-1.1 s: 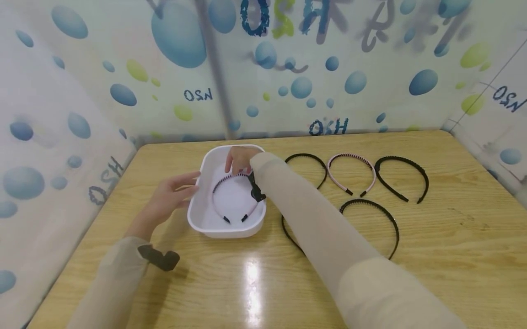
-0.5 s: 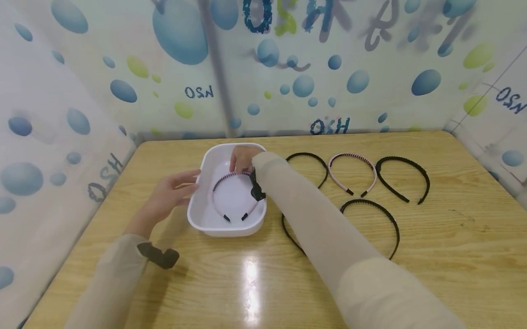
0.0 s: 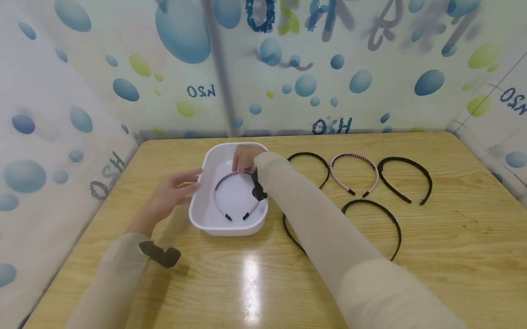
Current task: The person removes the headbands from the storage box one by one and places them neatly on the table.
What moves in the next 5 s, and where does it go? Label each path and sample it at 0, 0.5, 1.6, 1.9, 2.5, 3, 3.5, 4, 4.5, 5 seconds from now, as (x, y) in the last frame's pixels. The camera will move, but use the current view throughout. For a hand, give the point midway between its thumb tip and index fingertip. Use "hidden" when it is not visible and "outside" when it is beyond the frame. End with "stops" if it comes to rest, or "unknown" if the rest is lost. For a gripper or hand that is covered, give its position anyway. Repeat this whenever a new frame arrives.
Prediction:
pink toothed headband with black tips: (237, 194) (236, 193) (234, 179) (231, 171) (251, 159) (283, 158) (313, 160) (339, 165) (368, 170) (398, 180)
right hand: (233, 172) (230, 169) (220, 151) (219, 139) (235, 126) (268, 124) (300, 126) (330, 131) (360, 138) (389, 147)

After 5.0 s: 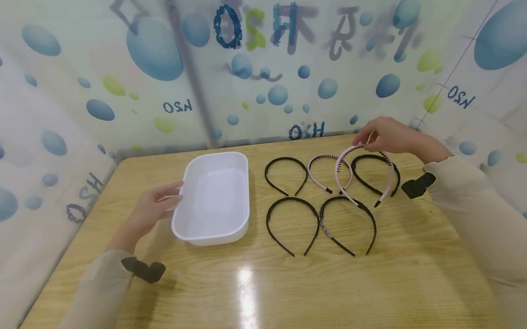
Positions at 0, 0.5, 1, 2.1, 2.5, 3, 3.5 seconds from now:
pink toothed headband with black tips: (364, 175) (382, 184) (398, 197) (406, 220) (407, 222) stops
right hand: (354, 146) (372, 154) (385, 167) (387, 192) (388, 195) stops

